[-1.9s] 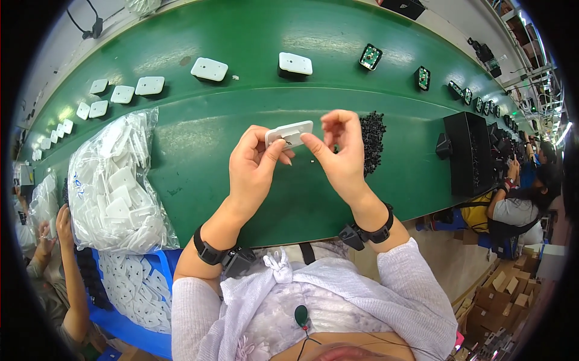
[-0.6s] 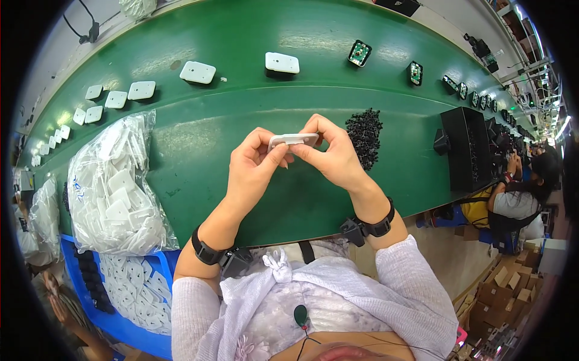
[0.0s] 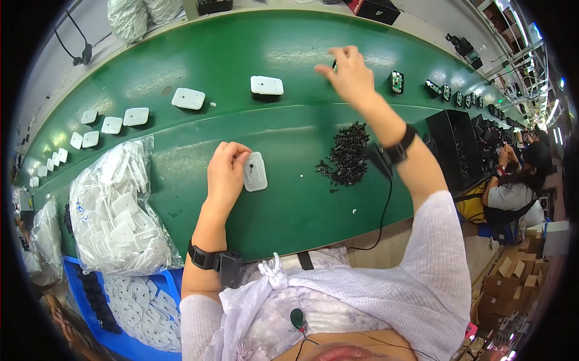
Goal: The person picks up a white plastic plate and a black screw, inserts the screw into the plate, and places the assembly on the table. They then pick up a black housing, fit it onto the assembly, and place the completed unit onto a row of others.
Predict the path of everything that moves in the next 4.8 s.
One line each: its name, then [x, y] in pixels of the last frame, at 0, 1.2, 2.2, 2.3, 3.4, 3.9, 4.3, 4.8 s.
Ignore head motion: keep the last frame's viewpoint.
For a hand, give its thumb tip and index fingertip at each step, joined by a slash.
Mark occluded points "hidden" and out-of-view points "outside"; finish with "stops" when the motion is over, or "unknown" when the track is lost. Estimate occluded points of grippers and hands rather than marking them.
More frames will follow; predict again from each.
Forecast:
white plastic plate: [255, 171] [251, 186] [256, 175] [256, 175] [338, 75] [324, 76] stops
white plastic plate: hidden hidden hidden hidden hidden [243, 157] [254, 156] [266, 156]
black housing with circuit board: [336, 66] [258, 181] [242, 166] [243, 164] [330, 81] [318, 82] stops
small black screw: hidden hidden hidden hidden hidden hidden [299, 151] [267, 158]
left hand: [244, 152]/[245, 150] [236, 186]/[240, 159] [249, 181]/[252, 172] [253, 181]/[256, 172] [121, 204]/[110, 201] [230, 164]/[231, 158] [245, 159]/[247, 154] [261, 168]/[262, 159]
right hand: [316, 68]/[332, 51] [274, 176]/[263, 160] [259, 170]/[255, 145] [261, 169]/[258, 145] [335, 76]/[337, 69] [320, 163]/[322, 157] [304, 155]/[306, 150] [270, 160]/[274, 164]

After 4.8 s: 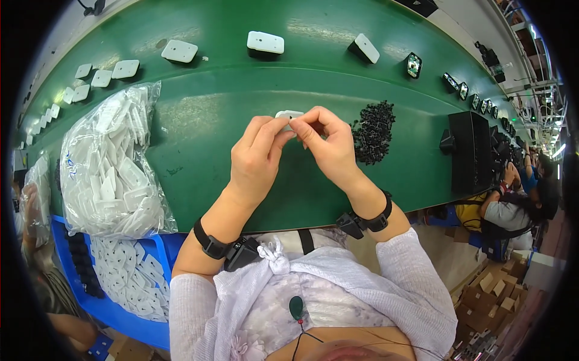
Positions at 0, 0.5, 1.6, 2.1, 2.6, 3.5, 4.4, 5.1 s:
white plastic plate: [289, 117] [295, 146] [295, 126] [296, 133] [230, 136] [263, 149] hidden [307, 122]
black housing with circuit board: [451, 82] [451, 82] [451, 82] [451, 82] [451, 82] [281, 145] [281, 144] [303, 98]
small black screw: [290, 120] [296, 125] [291, 132] [260, 131] [235, 131] hidden hidden hidden
left hand: [281, 129]/[285, 120] [284, 130]/[290, 126] [288, 134]/[284, 131] [285, 137]/[287, 133] [228, 116]/[231, 112] [248, 160]/[258, 129] [260, 165]/[270, 138] [289, 147]/[289, 136]
right hand: [294, 123]/[296, 127] [301, 128]/[304, 121] [295, 136]/[301, 135] [296, 139]/[304, 132] [430, 116]/[448, 120] [301, 155]/[288, 135] [300, 152]/[286, 136] [310, 124]/[310, 88]

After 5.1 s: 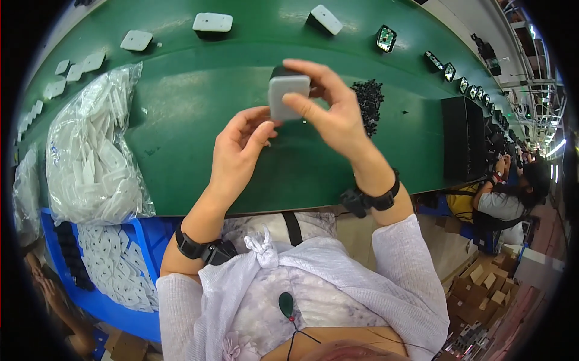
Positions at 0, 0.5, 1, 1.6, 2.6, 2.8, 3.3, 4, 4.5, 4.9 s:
white plastic plate: [289, 97] [265, 24] [238, 20] stops
white plastic plate: hidden hidden hidden [153, 121] [264, 98] [269, 97] [268, 98] [275, 89] [273, 94] [282, 100]
black housing with circuit board: [285, 72] [258, 35] [235, 31] stops
small black screw: hidden hidden hidden hidden [293, 82] [282, 93] [267, 101] [270, 96] [271, 98] [271, 101]
left hand: [269, 123]/[270, 112] [237, 128]/[236, 115] [92, 166]/[81, 159] [132, 123]/[134, 110] [257, 97]/[254, 94] [260, 97]/[261, 90] [260, 104]/[264, 97] [268, 102]/[268, 99] [263, 99]/[263, 98] [268, 100]/[273, 102]
right hand: [290, 98]/[291, 62] [264, 21]/[264, 13] [269, 6]/outside [350, 61]/[346, 55] [301, 83]/[298, 77] [290, 89]/[290, 79] [277, 104]/[280, 100] [279, 100]/[286, 100] [286, 94]/[305, 80] [275, 107]/[289, 100]

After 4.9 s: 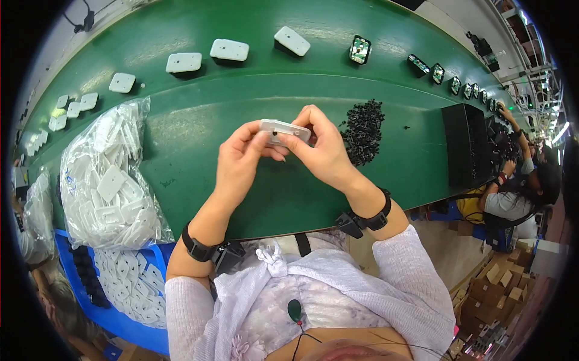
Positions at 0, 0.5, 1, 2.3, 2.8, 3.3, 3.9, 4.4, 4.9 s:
white plastic plate: [285, 132] [255, 152] [267, 153] hidden hidden [275, 145] [330, 52] [310, 47] [310, 47]
black housing with circuit board: [360, 50] [351, 52] [297, 116] [256, 157] [259, 154] [266, 121] [320, 59] [303, 55] [303, 55]
small black screw: [275, 134] [251, 145] hidden hidden hidden hidden hidden hidden hidden
left hand: [272, 134]/[277, 134] [251, 131]/[247, 124] [254, 165]/[268, 132] [227, 172]/[247, 143] [236, 172]/[250, 144] [274, 156]/[267, 145] [151, 185]/[139, 170] [114, 172]/[101, 172] [205, 146]/[204, 141]
right hand: [280, 139]/[292, 131] [337, 45]/[358, 43] [309, 124]/[304, 102] [274, 156]/[256, 142] [276, 157]/[258, 142] [271, 151]/[268, 110] [327, 50]/[328, 41] [349, 58]/[349, 54] [336, 133]/[339, 129]

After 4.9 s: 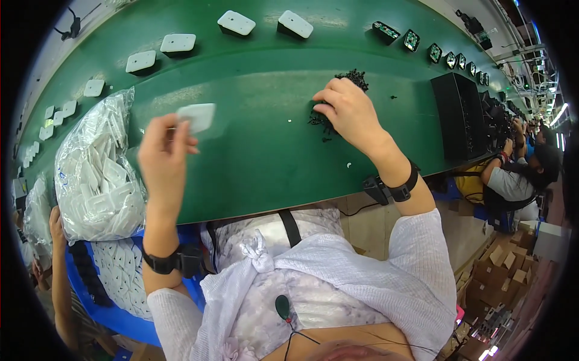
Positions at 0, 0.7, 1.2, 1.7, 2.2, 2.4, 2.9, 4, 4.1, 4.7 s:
white plastic plate: [195, 118] [250, 100] [252, 102] [259, 110] [246, 94] [248, 91] [248, 94] [233, 120] [230, 121] [227, 111]
black housing with circuit board: [385, 32] [385, 32] [385, 32] [385, 32] [385, 32] [385, 32] [385, 32] [385, 32] [370, 21] [276, 82]
small black screw: hidden hidden hidden [321, 92] [252, 105] [252, 105] [251, 105] [224, 115] [222, 117] [225, 110]
left hand: [185, 124]/[183, 119] [242, 106]/[240, 106] [242, 109]/[241, 108] [250, 115]/[258, 109] [247, 111]/[249, 106] [249, 112]/[249, 104] [247, 111]/[249, 105] [210, 106]/[215, 103] [208, 104]/[212, 102] [232, 129]/[215, 103]
right hand: [320, 104]/[323, 100] [317, 112]/[319, 107] [399, 96]/[401, 91] [326, 96]/[326, 85] [260, 110]/[261, 101] [261, 103]/[264, 97] [260, 107]/[265, 105] [319, 41]/[327, 30] [337, 30]/[349, 21] [282, 75]/[284, 60]

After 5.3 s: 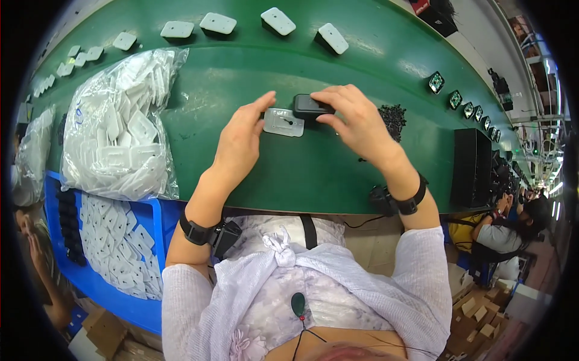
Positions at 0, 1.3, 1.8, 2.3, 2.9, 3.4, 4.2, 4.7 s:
white plastic plate: [283, 123] [311, 113] [379, 53] [374, 50] [370, 46] stops
white plastic plate: hidden hidden hidden hidden [271, 104] [306, 109] [314, 107] [315, 109]
black housing with circuit board: [312, 106] [300, 94] [369, 45] [364, 53] stops
small black screw: hidden hidden hidden hidden hidden [350, 119] [313, 112] hidden
left hand: [263, 125]/[273, 95] [297, 124]/[300, 116] [154, 111]/[139, 106] [134, 128]/[130, 111] [261, 109]/[264, 90] [298, 112]/[307, 101] [311, 117]/[312, 103] [307, 116]/[311, 112]
right hand: [323, 119]/[315, 97] [311, 109]/[310, 82] [376, 46]/[374, 33] [372, 41]/[374, 37] [353, 132]/[357, 126] [353, 122]/[354, 119] [322, 116]/[329, 114] [314, 119]/[324, 116]

